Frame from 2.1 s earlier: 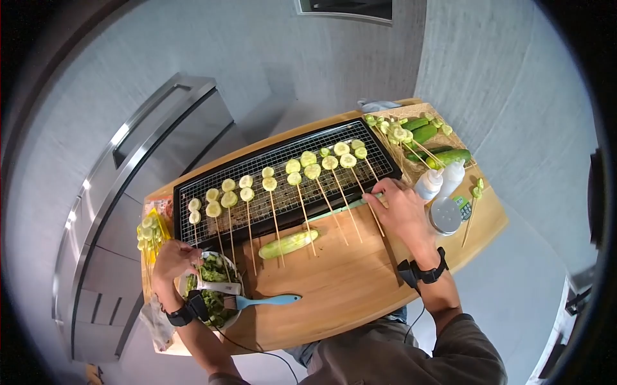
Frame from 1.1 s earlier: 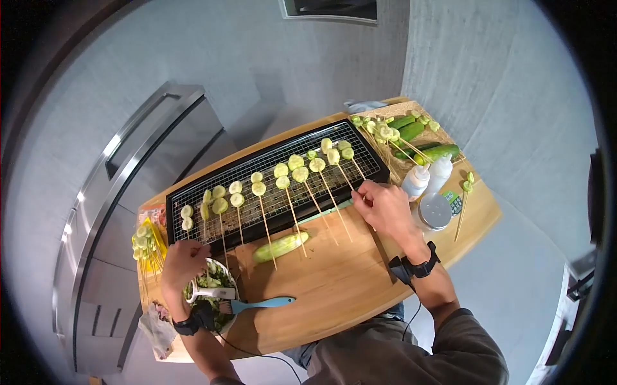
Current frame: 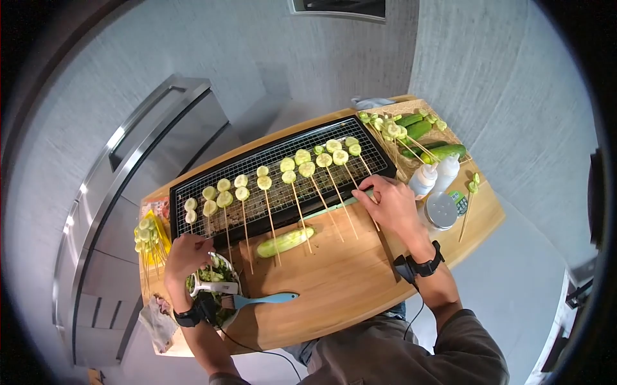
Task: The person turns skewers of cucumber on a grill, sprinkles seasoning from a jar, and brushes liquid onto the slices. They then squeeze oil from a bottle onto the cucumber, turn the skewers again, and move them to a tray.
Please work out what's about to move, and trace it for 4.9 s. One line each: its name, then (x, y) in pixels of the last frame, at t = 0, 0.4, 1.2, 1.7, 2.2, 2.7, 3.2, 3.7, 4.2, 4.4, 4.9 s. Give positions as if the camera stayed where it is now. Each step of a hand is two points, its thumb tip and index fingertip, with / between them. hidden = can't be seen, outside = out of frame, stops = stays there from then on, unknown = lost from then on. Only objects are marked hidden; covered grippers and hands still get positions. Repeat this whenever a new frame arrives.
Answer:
cucumber skewer: (225, 200) (225, 200) (224, 199) (212, 188) (221, 199) stops
cucumber skewer: (242, 194) (242, 194) (242, 194) (242, 194) (242, 194) (242, 194) (242, 194) (242, 194) (240, 191) (233, 179) (240, 190)
cucumber skewer: (307, 169) (307, 169) (307, 169) (307, 169) (307, 169) (307, 169) (307, 169) (307, 169) (305, 168) (297, 158) (305, 165)
cucumber skewer: (324, 161) (324, 161) (321, 160) (316, 151) (324, 160) stops
left hand: (210, 241)/(210, 252) (209, 243)/(208, 254) (228, 240)/(222, 249) (220, 235)/(221, 248) (224, 240)/(224, 253) (227, 245)/(225, 257) (225, 244)/(217, 251) (252, 244)/(239, 249) (246, 239)/(238, 245) (238, 230)/(235, 234) (242, 232)/(238, 239)
right hand: (358, 193)/(368, 192) (348, 207)/(358, 202) (347, 213)/(356, 212) (351, 205)/(356, 205) (352, 211)/(355, 210) (353, 211)/(357, 210) (351, 210)/(361, 212) (327, 213)/(345, 209) (326, 206)/(336, 207) (326, 199)/(334, 201) (325, 206)/(335, 206)

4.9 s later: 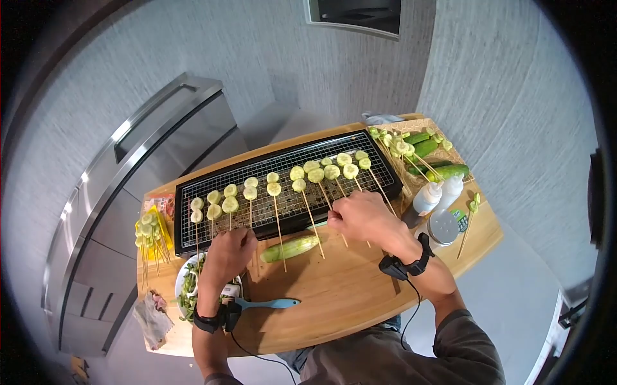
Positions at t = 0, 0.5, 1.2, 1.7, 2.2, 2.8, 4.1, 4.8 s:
cucumber skewer: (274, 190) (274, 190) (275, 188) (261, 176) (270, 190) stops
cucumber skewer: (299, 186) (299, 186) (298, 186) (286, 174) (296, 185) stops
squeeze bottle of dark sauce: (424, 201) (424, 201) (424, 201) (424, 201) (424, 201) (424, 201) (291, 258) (209, 225)
left hand: (250, 236)/(245, 242) (258, 246)/(247, 255) (285, 251)/(271, 259) (263, 240)/(259, 244) (275, 248)/(268, 253) (273, 252)/(258, 256) (299, 284)/(272, 221) (238, 237)/(231, 206)
right hand: (334, 216)/(342, 217) (334, 223)/(348, 222) (313, 235)/(325, 234) (314, 224)/(322, 225) (312, 231)/(320, 233) (360, 211)/(368, 194) (329, 230)/(305, 233) (195, 244)/(192, 202)

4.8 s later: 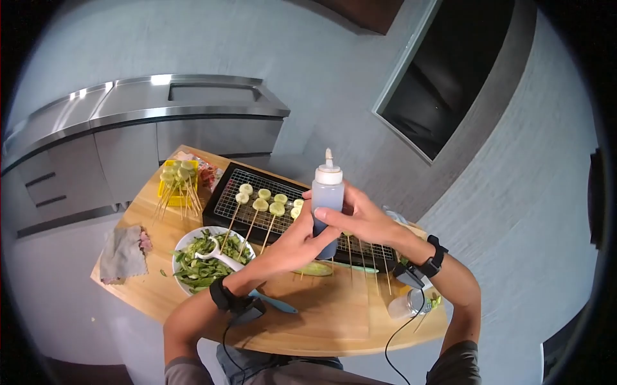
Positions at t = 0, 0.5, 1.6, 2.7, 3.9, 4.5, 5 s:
squeeze bottle of dark sauce: (327, 207) (320, 181) (269, 177) (282, 178) (302, 186) (309, 191) (312, 192)
left hand: (340, 227)/(331, 207) (337, 250)/(328, 223) (325, 289)/(325, 275) (301, 265)/(292, 255) (251, 214)/(241, 213) (252, 216)/(243, 213) (254, 218)/(246, 214)
right hand: (320, 212)/(314, 185) (307, 179)/(307, 167) (269, 190)/(274, 168) (283, 195)/(286, 172) (302, 200)/(303, 182) (311, 203)/(310, 185) (313, 205)/(311, 186)

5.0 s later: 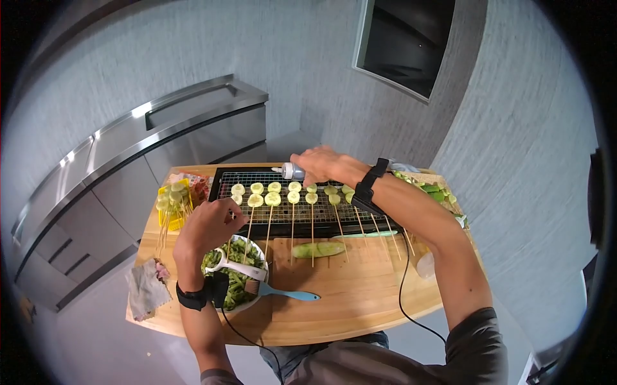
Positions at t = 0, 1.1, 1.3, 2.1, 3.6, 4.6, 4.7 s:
squeeze bottle of dark sauce: (301, 172) (308, 167) (315, 170) (324, 171) (342, 169) (361, 176) (361, 174)
left hand: (243, 220)/(235, 219) (246, 221)/(238, 218) (243, 221)/(236, 218) (249, 221)/(240, 219) (251, 224)/(244, 219) stops
right hand: (306, 184)/(299, 166) (315, 181)/(307, 162) (320, 181)/(309, 163) (329, 183)/(319, 164) (348, 184)/(337, 165) (363, 190)/(351, 168) (364, 189)/(351, 168)

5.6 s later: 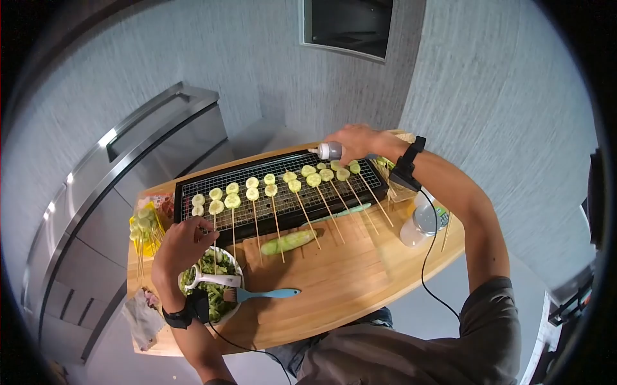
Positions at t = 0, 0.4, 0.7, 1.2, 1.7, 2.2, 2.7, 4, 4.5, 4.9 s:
squeeze bottle of dark sauce: (337, 151) (338, 149) (349, 148) (353, 146) (359, 148) (363, 143) (371, 145) (399, 202) (404, 213) (404, 213)
right hand: (343, 166)/(326, 146) (343, 164)/(330, 142) (353, 163)/(340, 141) (358, 162)/(345, 139) (364, 162)/(349, 142) (368, 158)/(356, 137) (377, 160)/(366, 139) (398, 213)/(401, 186) (411, 211)/(409, 187) (438, 194)/(437, 171)

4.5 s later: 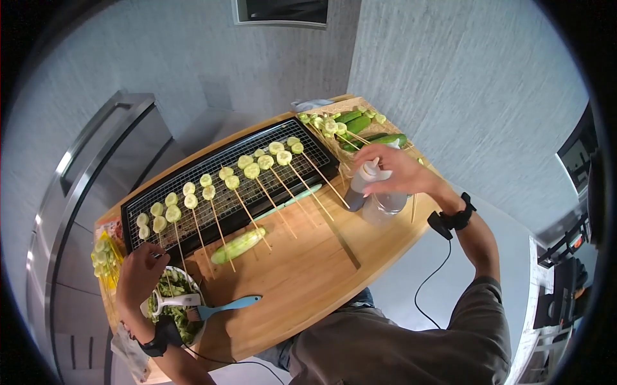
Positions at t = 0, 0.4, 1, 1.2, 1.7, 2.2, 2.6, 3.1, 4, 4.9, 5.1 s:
squeeze bottle of yellow oil: (391, 150) (387, 159) (400, 119) (382, 79) (163, 183) (154, 189) (154, 190) (157, 186) (181, 180) (196, 172) (202, 174)
left hand: (165, 260)/(158, 256) (165, 258)/(159, 254) (160, 260)/(153, 257) (149, 258)/(145, 258) (130, 262)/(128, 266) (112, 271)/(112, 275) (100, 280)/(101, 281) (102, 276)/(102, 277) (110, 268)/(109, 270) stops
right hand: (367, 191)/(361, 162) (398, 164)/(394, 137) (394, 119)/(397, 104) (374, 54)/(373, 46) (147, 208)/(142, 180) (153, 207)/(142, 189) (155, 205)/(145, 189) (161, 203)/(149, 188) (182, 197)/(171, 182) (197, 189)/(182, 175) (206, 189)/(194, 174)

